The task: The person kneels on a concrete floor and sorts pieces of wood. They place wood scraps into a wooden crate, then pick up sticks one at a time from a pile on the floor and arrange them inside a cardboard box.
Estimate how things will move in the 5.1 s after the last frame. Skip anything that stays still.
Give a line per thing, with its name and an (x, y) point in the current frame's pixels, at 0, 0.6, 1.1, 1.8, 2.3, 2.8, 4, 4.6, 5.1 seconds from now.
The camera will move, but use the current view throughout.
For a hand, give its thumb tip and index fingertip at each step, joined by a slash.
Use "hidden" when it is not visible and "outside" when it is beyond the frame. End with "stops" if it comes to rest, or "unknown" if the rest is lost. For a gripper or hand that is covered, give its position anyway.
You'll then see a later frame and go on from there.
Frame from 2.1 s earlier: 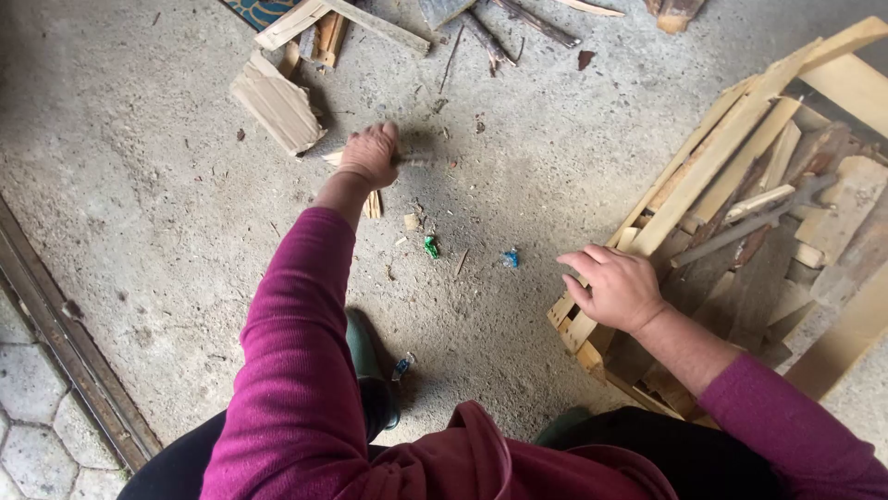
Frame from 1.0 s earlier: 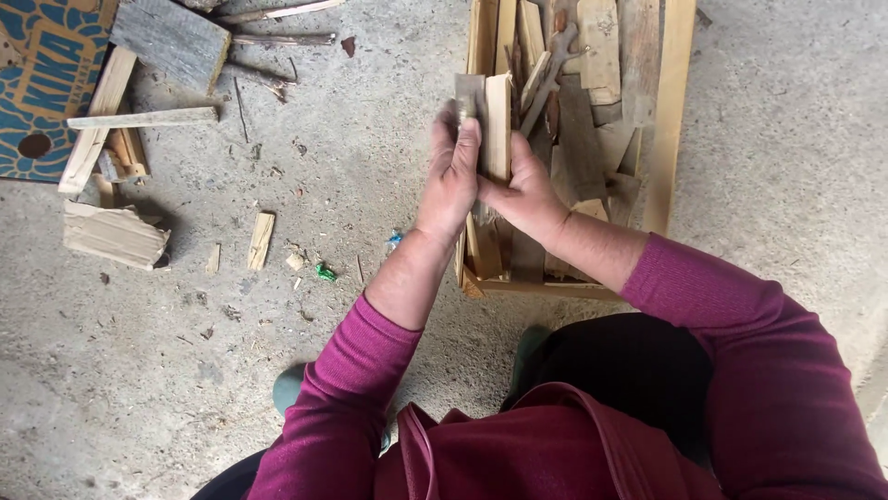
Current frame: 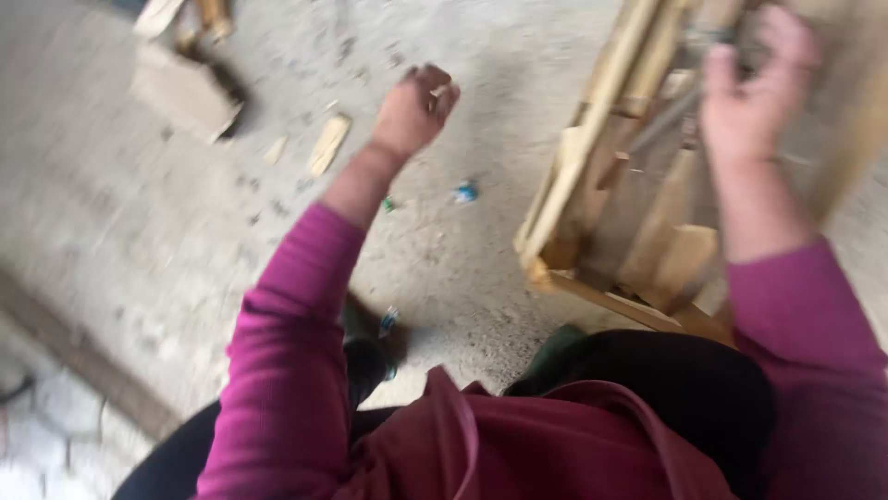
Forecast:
wooden slat crate: (694, 174) (694, 174) (694, 174) (812, 181) (810, 160) (756, 145) stops
short pale wood piece: (329, 144) (372, 98) (659, 144) (866, 143) stops
folded cardboard scrap: (185, 92) (185, 92) (185, 92) (185, 92) (185, 92) (185, 92) (200, 282) (405, 179) (459, 196)
left hand: (456, 89)/(447, 85) (366, 123)/(352, 96) (637, 168)/(629, 116) (586, 255)/(553, 201) (633, 177)/(616, 165) (407, 167)/(400, 143) (222, 253)/(215, 240) outside unknown
right hand: (721, 63)/(765, 19) (676, 114)/(695, 90) (653, 157)/(654, 119) (815, 319)/(796, 291) (856, 278)/(790, 252) unknown

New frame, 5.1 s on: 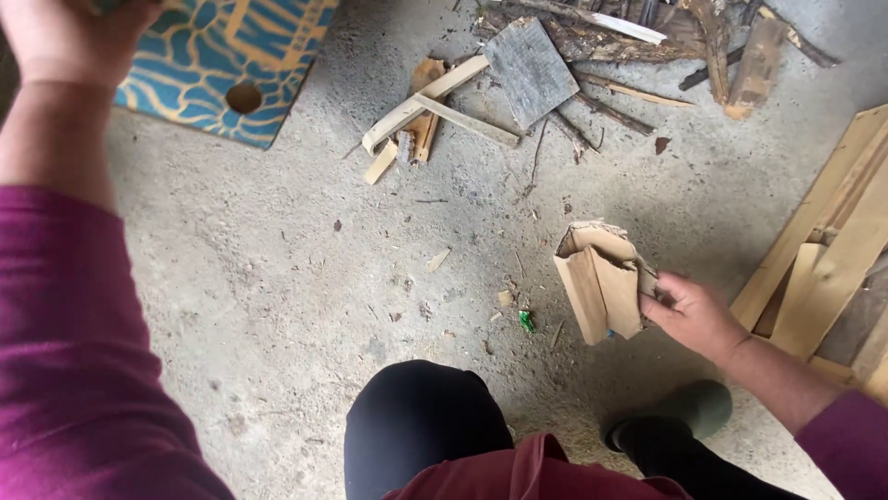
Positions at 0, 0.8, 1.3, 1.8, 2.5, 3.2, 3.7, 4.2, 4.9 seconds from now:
folded cardboard scrap: (602, 281) (573, 284) (729, 216) (840, 242) (661, 181) (678, 147) (655, 137) (640, 180) (686, 177)
KIKA cardboard box: (298, 63) (233, 115) (274, 95) (254, 122) (182, 39) stops
pair of long pale wooden slats: (441, 110) (441, 110) (441, 110) (441, 110) (441, 110) (441, 110) (441, 110) (409, 164) (407, 145)
right hand: (640, 305)/(637, 294) (610, 302)/(604, 291) (753, 258)/(757, 241) outside (674, 196)/(678, 187) (671, 155)/(671, 147) (648, 157)/(657, 151) (702, 124)/(731, 121) (574, 146)/(580, 130)

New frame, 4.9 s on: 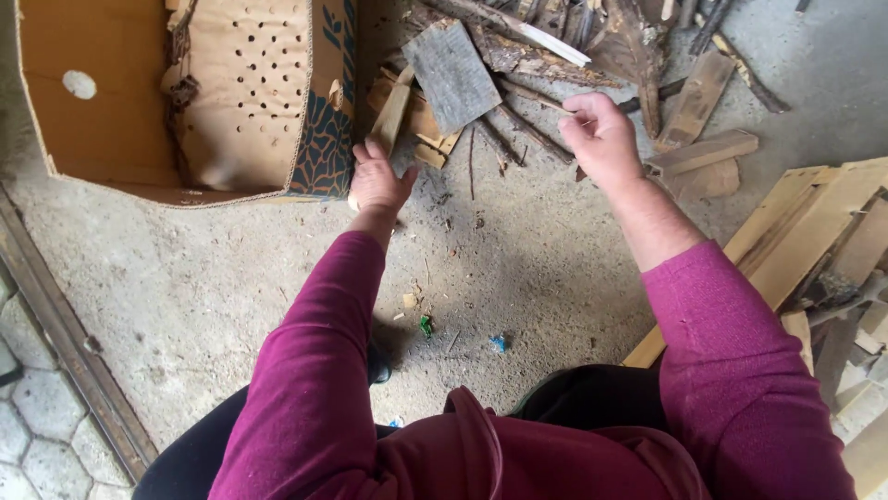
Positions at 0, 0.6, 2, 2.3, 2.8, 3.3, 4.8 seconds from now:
pair of long pale wooden slats: (390, 122) (441, 153) outside outside outside outside outside
grey square board: (451, 76) (451, 76) (451, 76) (451, 76) (451, 76) (451, 71) outside
left hand: (414, 165)/(370, 139) (474, 179)/(470, 176) (611, 239)/(600, 231) (610, 241)/(599, 233) (452, 172)/(437, 166) (449, 116)/(421, 112) (615, 229)/(614, 217)
right hand: (562, 123)/(568, 107) (492, 173)/(506, 158) (885, 366)/outside (882, 324)/outside (820, 262)/(846, 248) (515, 266)/(519, 223) outside

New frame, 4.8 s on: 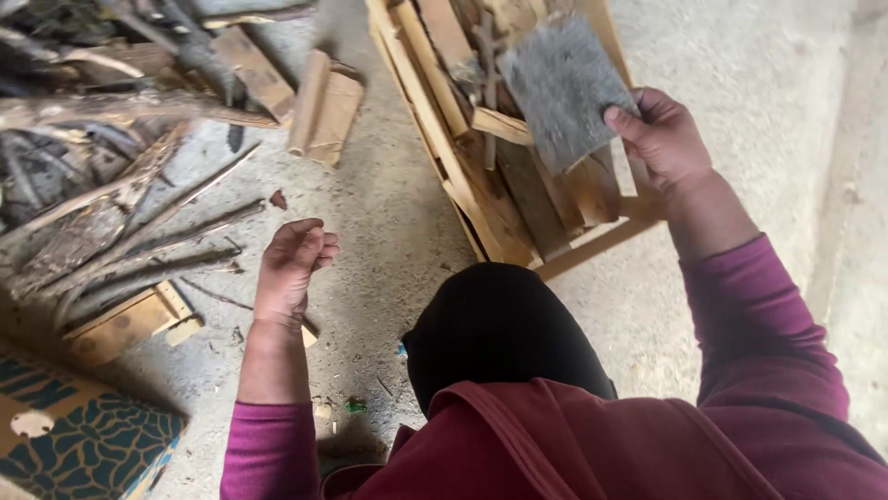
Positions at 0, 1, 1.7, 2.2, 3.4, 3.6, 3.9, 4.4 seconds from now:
grey square board: (566, 92) hidden hidden hidden (549, 233) (549, 233) hidden hidden
orange-brown knotted board: (128, 324) (128, 324) (175, 328) (173, 338) (516, 77) (478, 87) (429, 128) (429, 128)
left hand: (320, 233)/(321, 222) (251, 265)/(247, 267) (188, 315)/(164, 303) (204, 310)/(193, 299) (384, 226)/(371, 215) (363, 242)/(351, 236) (241, 282)/(219, 279) (319, 338)/(312, 302)
right hand: (610, 107)/(615, 102) (460, 222)/(462, 190) (375, 332)/(359, 300) (380, 332)/(362, 300) (549, 87)/(544, 70) (505, 87)/(511, 69) (514, 92)/(506, 79) (370, 203)/(372, 200)

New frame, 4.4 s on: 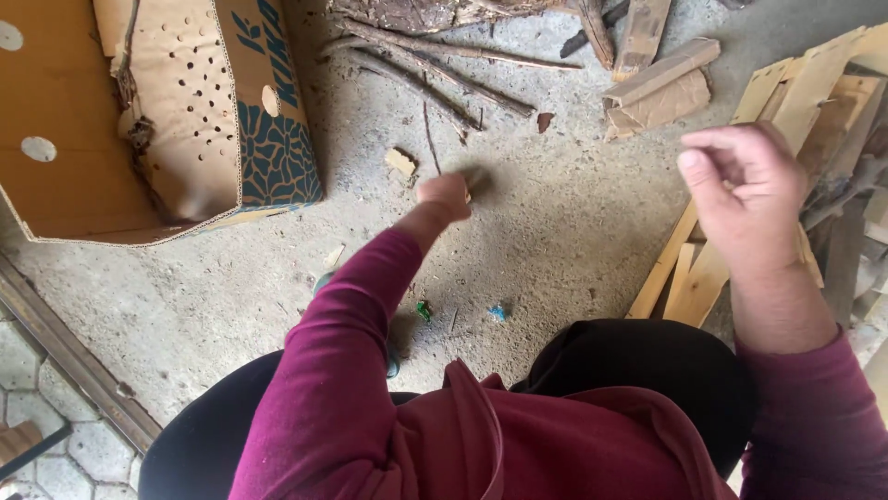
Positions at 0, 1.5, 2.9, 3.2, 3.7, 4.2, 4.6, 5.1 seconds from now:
folded cardboard scrap: (659, 90) (659, 90) (659, 90) (659, 90) (672, 112) (801, 141) outside (857, 210)
small pale wood block: (463, 194) (629, 145) (880, 273) stops
left hand: (458, 203)/(475, 170) (608, 192)/(619, 148) (535, 181)/(533, 154) (578, 163)/(582, 127) (610, 181)/(633, 130) (665, 219)/(710, 184) (673, 249)/(734, 225) (599, 220)/(624, 180)
right hand: (693, 149)/(696, 148) (604, 173)/(624, 135) (710, 212)/(762, 179) (697, 207)/(752, 180) (685, 208)/(739, 176) (737, 186)/(794, 150) (845, 201)/outside (853, 219)/outside

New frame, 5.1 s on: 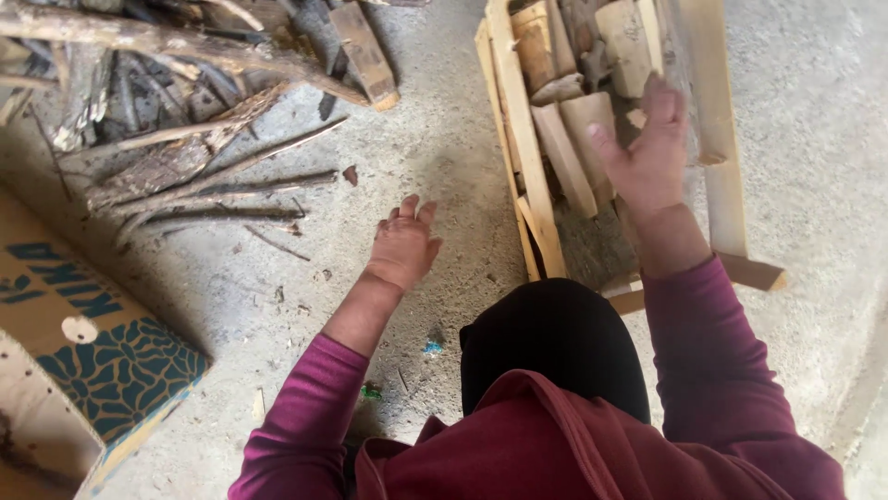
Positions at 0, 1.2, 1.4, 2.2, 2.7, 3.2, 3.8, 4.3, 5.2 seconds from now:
narrow brown plank: (364, 54) (380, 77) (395, 79) (650, 197) (632, 190) hidden hidden hidden hidden
long bark-covered wood piece: (180, 156) (180, 156) (180, 156) (180, 156) (180, 156) (180, 156) (180, 156) (180, 156) (204, 200)
left hand: (439, 241)/(433, 199) (403, 300)/(374, 234) (395, 301)/(370, 233) (355, 284)/(324, 221) (335, 296)/(314, 256) (309, 353)/(302, 315) (344, 274)/(337, 252) (343, 268)/(336, 234) (204, 295)/(202, 287)
right hand: (591, 125)/(649, 82) (394, 100)/(398, 105) (426, 109)/(426, 112) (646, 224)/(659, 201) (613, 230)/(628, 211) (579, 225)/(579, 197) (359, 153)/(344, 113) (290, 157)/(279, 127) (279, 197)/(236, 172)

